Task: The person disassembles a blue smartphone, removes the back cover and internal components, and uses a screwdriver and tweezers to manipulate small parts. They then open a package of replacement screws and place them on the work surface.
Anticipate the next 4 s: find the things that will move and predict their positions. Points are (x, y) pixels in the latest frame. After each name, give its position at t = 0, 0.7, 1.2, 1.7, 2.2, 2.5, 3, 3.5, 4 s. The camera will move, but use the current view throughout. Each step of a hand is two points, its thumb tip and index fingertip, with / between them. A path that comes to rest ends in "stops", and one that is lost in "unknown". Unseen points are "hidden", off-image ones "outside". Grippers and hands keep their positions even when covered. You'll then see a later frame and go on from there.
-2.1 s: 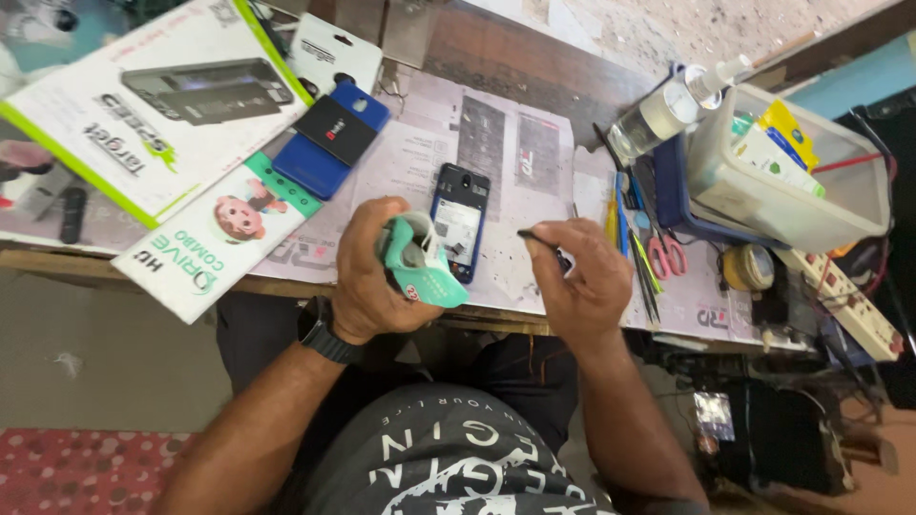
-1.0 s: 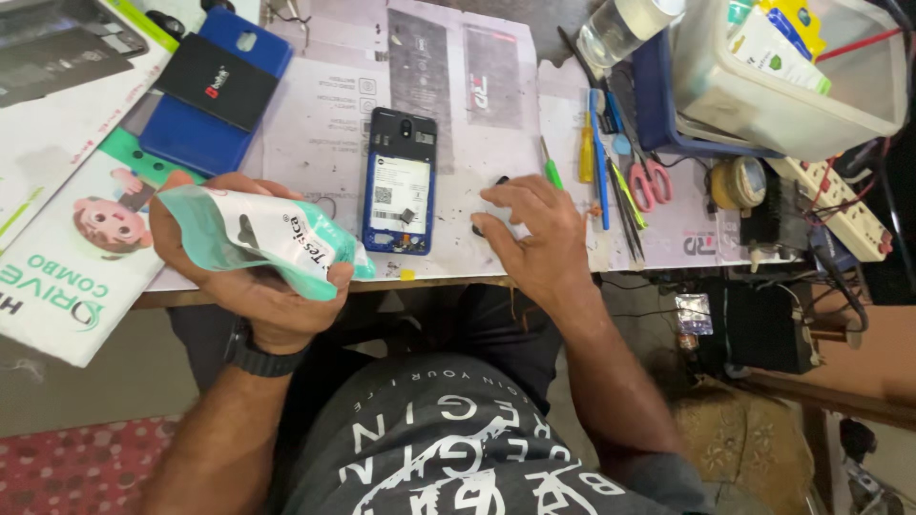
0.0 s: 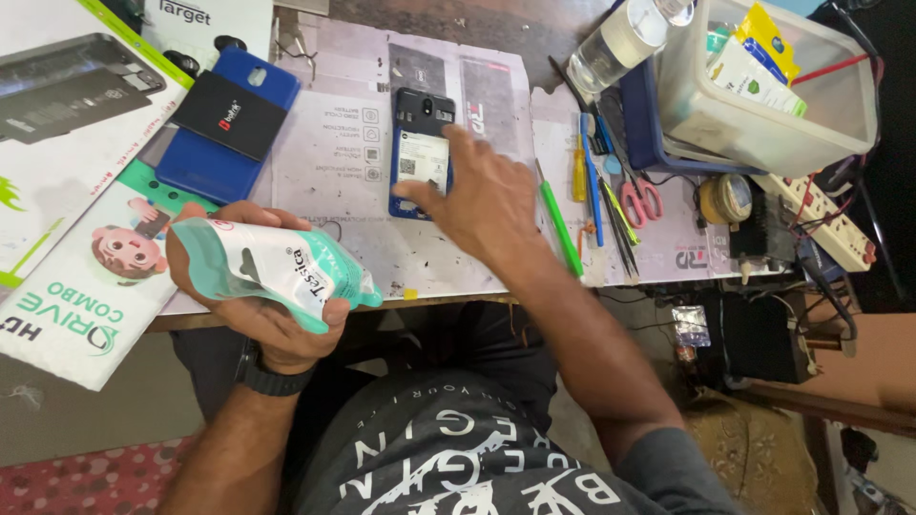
teal and white zip pouch: (275, 267) outside (111, 511) (139, 462) (236, 348) (248, 367) (194, 439) (304, 297) (377, 284)
blue smartphone with open back: (421, 153) (400, 148) (310, 147) (163, 70) (237, 121) stops
black plastic phone part: (510, 218) (510, 218) (510, 218) (510, 218) (510, 218) (517, 217) (225, 148) (280, 169) (280, 169)
green screwdriver: (558, 222) (558, 222) (558, 222) (558, 222) (558, 222) (558, 222) (558, 222) (558, 222) (591, 226)
left hand: (340, 303)/(182, 230) outside outside (241, 498)/(58, 431) (347, 386)/(203, 296) (346, 414)/(133, 313) (294, 466)/(44, 399) (385, 383)/(244, 212) (410, 374)/(365, 227)
right hand: (402, 194)/(458, 128) (409, 195)/(450, 108) (338, 207)/(372, 111) (142, 147)/(210, 65) (537, 221)/(546, 208) (514, 230)/(527, 216) (248, 138)/(230, 116) (511, 251)/(521, 224) (578, 249)/(590, 238)

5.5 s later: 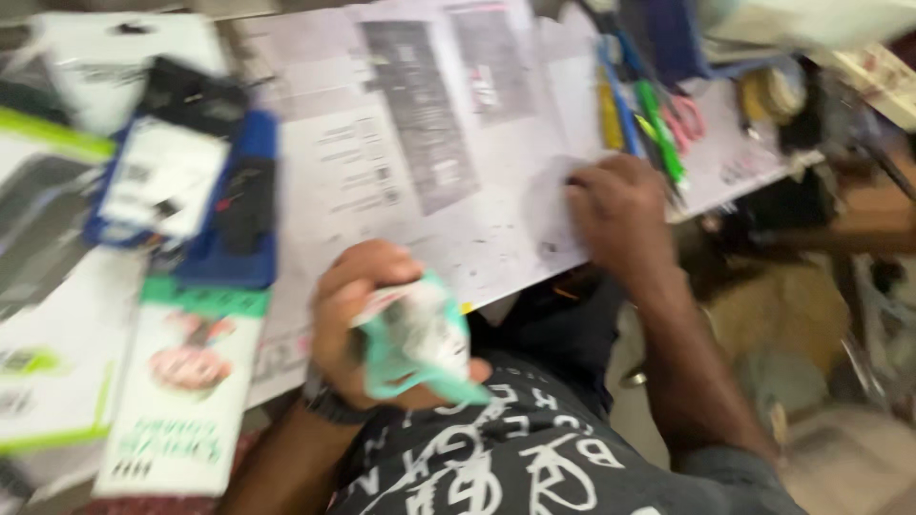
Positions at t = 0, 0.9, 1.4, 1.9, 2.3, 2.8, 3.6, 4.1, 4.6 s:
teal and white zip pouch: (418, 340) (482, 310) (475, 292) (470, 311) (482, 314) (477, 260) (402, 231) (322, 220) (330, 152)
small clear bag of parts: hidden hidden hidden hidden hidden (571, 279) (501, 197) stops
left hand: (484, 377)/(356, 293) (511, 306)/(452, 268) (503, 297)/(450, 246) (487, 301)/(456, 272) (510, 307)/(481, 275) (481, 280)/(442, 218) (432, 258)/(352, 214) (392, 244)/(278, 244) (346, 209)/(277, 128)
right hand: (570, 192)/(576, 175) (517, 307)/(503, 253) (497, 299)/(490, 239) (521, 320)/(513, 311) (496, 323)/(512, 296) (525, 219)/(516, 226) (481, 148)/(494, 161) (643, 160)/(655, 162) (616, 167)/(628, 162)

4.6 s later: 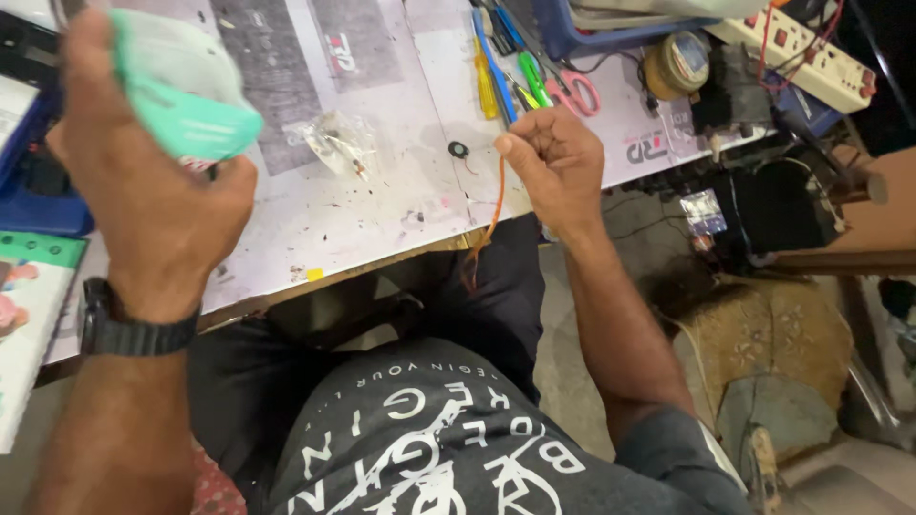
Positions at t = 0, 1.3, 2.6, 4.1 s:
teal and white zip pouch: (183, 93) (246, 142) stops
small clear bag of parts: (343, 145) (360, 160) (386, 174) (414, 141)
left hand: (221, 161)/(107, 52) (380, 221)/(368, 184) (368, 221)/(355, 221) (390, 256)/(376, 257)
right hand: (506, 143)/(518, 137) (406, 163)/(408, 127) (415, 152)/(426, 138) (394, 205)/(392, 195)

